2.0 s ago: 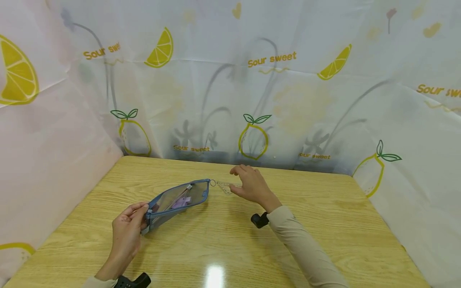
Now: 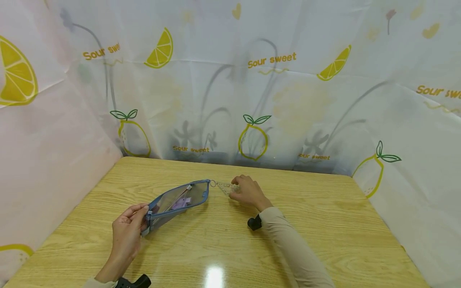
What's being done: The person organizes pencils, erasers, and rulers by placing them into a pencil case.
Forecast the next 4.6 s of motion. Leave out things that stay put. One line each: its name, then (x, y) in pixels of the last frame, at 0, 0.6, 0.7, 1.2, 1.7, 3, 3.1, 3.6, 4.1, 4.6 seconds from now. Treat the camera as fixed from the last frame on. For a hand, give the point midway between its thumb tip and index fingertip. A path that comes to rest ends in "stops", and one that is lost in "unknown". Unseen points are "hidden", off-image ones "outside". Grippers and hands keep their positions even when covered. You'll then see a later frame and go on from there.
clear plastic triangle ruler: (227, 188) (227, 188) (227, 188) (227, 188) (227, 188) (235, 189) (236, 189) (238, 188) (234, 189) (227, 191)
left hand: (144, 205) (144, 206) (144, 206) (143, 205) (143, 205) (146, 205) (147, 205) (149, 205) (151, 205) (153, 206)
right hand: (227, 189) (225, 189) (225, 190) (224, 191) (224, 192) (234, 191) (235, 191) (237, 190) (232, 191) (224, 192)

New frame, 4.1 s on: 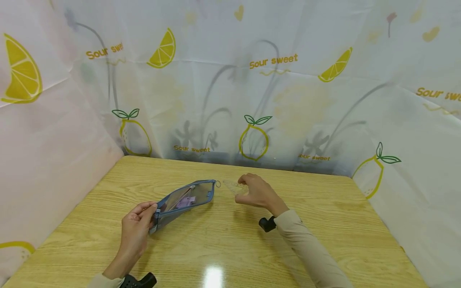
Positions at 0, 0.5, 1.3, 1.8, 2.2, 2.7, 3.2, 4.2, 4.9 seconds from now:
blue mesh pencil case: (184, 202) (186, 203) (185, 203) (184, 204) (183, 204) (183, 205) (184, 204) (189, 200) (204, 199)
clear plastic triangle ruler: (235, 189) (228, 190) (212, 200) (203, 205) (200, 205) (193, 206) (190, 205) hidden hidden
left hand: (153, 204) (155, 205) (155, 205) (155, 206) (155, 206) (157, 207) (158, 207) (163, 202) (174, 201)
right hand: (233, 190) (225, 192) (208, 202) (199, 207) (194, 207) (187, 207) (185, 204) (196, 205) (240, 198)

